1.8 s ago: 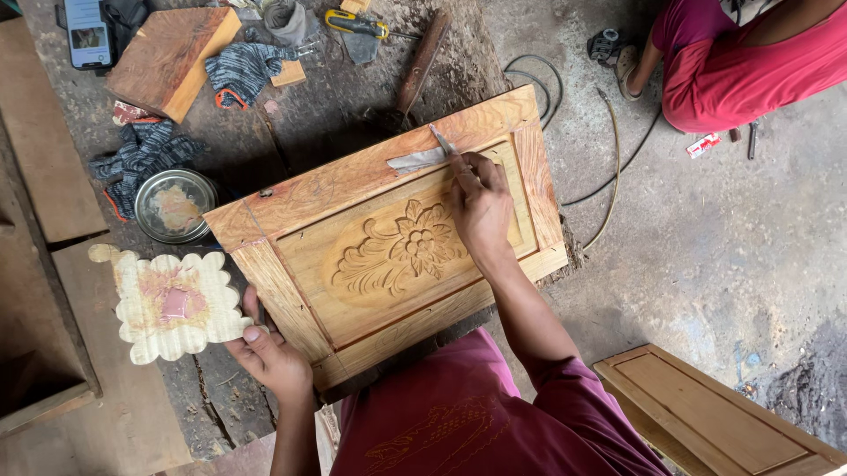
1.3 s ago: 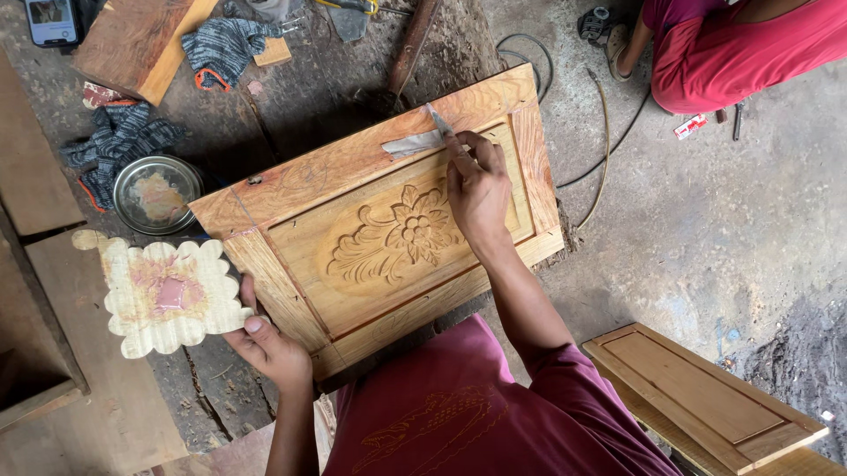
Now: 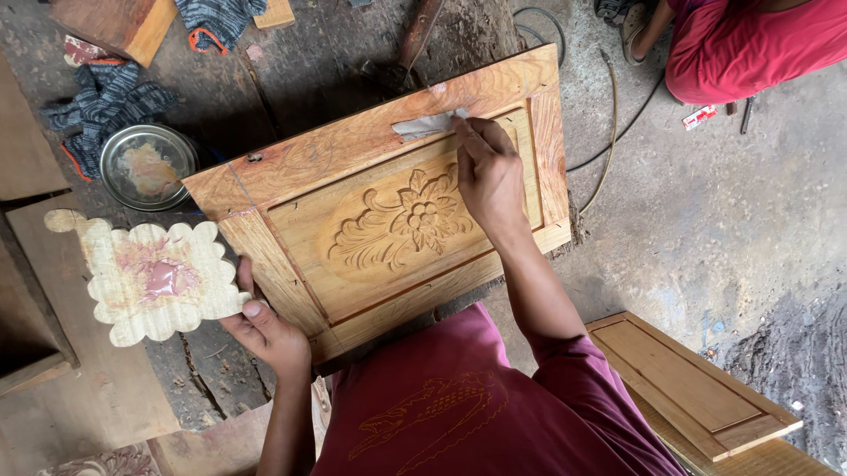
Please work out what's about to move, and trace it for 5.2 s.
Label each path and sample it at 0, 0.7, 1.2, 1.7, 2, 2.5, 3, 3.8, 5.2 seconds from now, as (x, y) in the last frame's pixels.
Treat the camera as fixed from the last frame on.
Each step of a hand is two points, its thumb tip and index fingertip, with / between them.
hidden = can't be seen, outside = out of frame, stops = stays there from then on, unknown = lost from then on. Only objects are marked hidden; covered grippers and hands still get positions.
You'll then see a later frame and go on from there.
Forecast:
scalloped wooden palette with pink putty: (160, 279) (164, 277) (166, 278) (167, 277) (167, 280) (168, 276) (169, 275) (169, 276) (251, 386)
small knife with dark handle: (462, 120) (451, 117) (431, 122) (428, 126) (445, 117) (467, 93) (442, 120) (447, 128) (490, 306)
left hand: (249, 306)/(229, 278) (251, 305)/(227, 278) (255, 303)/(236, 279) (259, 302)/(227, 277) (256, 303)/(225, 278) (255, 304)/(221, 278) (255, 303)/(229, 276) (255, 305)/(229, 278) (286, 433)/(282, 407)
right hand: (469, 140)/(456, 116) (461, 148)/(452, 121) (444, 154)/(431, 125) (460, 150)/(436, 125) (465, 142)/(449, 120) (479, 123)/(463, 102) (463, 152)/(440, 125) (467, 147)/(454, 121) (495, 303)/(483, 288)

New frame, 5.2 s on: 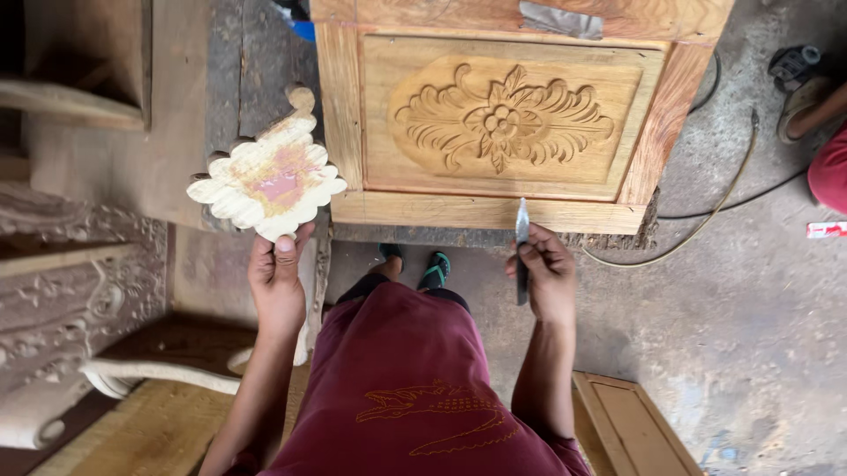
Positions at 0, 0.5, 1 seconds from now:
scalloped wooden palette with pink putty: (274, 182) (253, 232) (225, 242)
small knife with dark handle: (521, 246) (479, 257) (394, 270)
left hand: (283, 239)/(289, 221) (260, 282)/(274, 273) (202, 291)/(214, 278)
right hand: (527, 245)/(523, 226) (481, 257)/(477, 240) (395, 270)/(393, 255)

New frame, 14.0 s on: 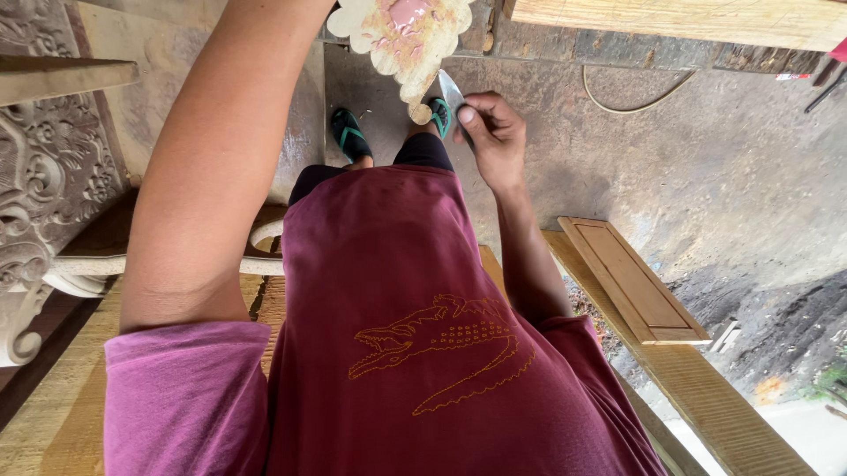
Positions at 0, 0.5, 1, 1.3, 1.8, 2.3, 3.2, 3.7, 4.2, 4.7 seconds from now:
scalloped wooden palette with pink putty: hidden hidden hidden (399, 10) outside outside outside outside outside outside
small knife with dark handle: (458, 108) (476, 48) (558, 79) (592, 112) (649, 47) (568, 56) (452, 18) (441, 14) (433, 11) outside
right hand: (464, 115)/(462, 110) (507, 63)/(499, 47) (571, 99)/(571, 82) (603, 133)/(606, 123) (656, 56)/(658, 41) (582, 66)/(580, 42) (469, 31)/(469, 16) (462, 28)/(462, 23) (455, 12)/(454, 9) outside

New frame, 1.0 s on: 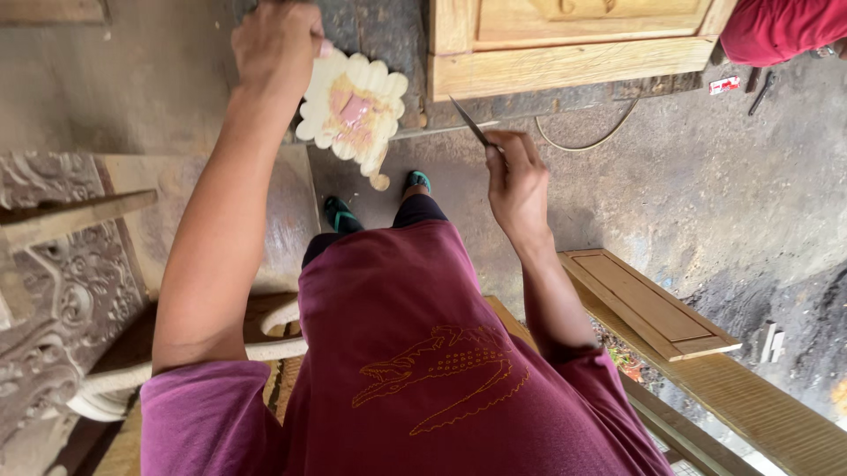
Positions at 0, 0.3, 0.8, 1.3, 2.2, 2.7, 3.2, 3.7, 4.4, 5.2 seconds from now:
scalloped wooden palette with pink putty: hidden (349, 110) (295, 94) (329, 104) (315, 99) stops
small knife with dark handle: (478, 132) (518, 151) (541, 95) (478, 115) (385, 107) (378, 106) (372, 105) (366, 90) (350, 71) (364, 76)
right hand: (493, 144)/(487, 132) (531, 165)/(531, 156) (548, 101)/(547, 90) (491, 119)/(483, 103) (400, 113)/(397, 103) (396, 112)/(396, 109) (388, 102)/(387, 101) (380, 84)/(379, 83) (365, 68)/(362, 61) (377, 82)/(376, 76)

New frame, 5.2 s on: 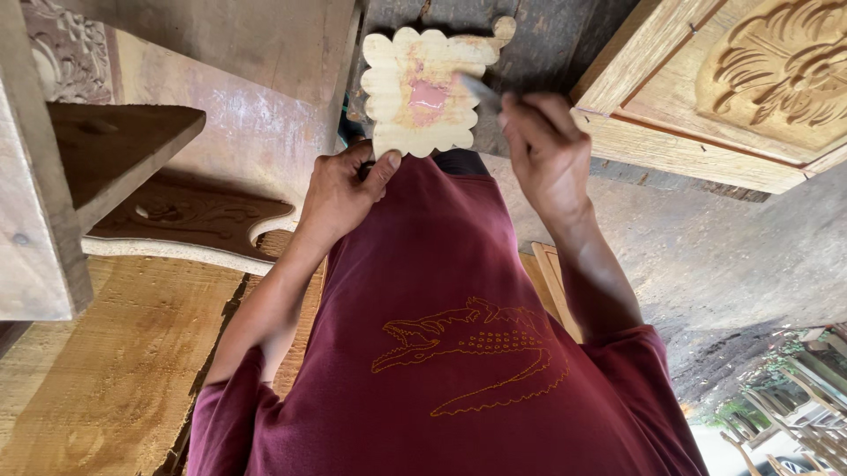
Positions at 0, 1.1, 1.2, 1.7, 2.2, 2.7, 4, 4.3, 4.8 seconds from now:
small knife with dark handle: (491, 98) (462, 93) (470, 79) (455, 69) (495, 117) (484, 109) (482, 98) (487, 89) (478, 80)
left hand: (399, 152)/(386, 171) (373, 153)/(367, 165) (373, 153)/(361, 171) (371, 154)/(356, 177) (418, 166)/(424, 180) (435, 161)/(435, 185) stops
right hand: (502, 112)/(503, 103) (480, 89)/(471, 80) (481, 82)/(470, 76) (478, 65)/(465, 64) (509, 118)/(511, 106) (490, 132)/(491, 116) (498, 121)/(494, 116) (500, 107)/(496, 96) (488, 98)/(481, 91)

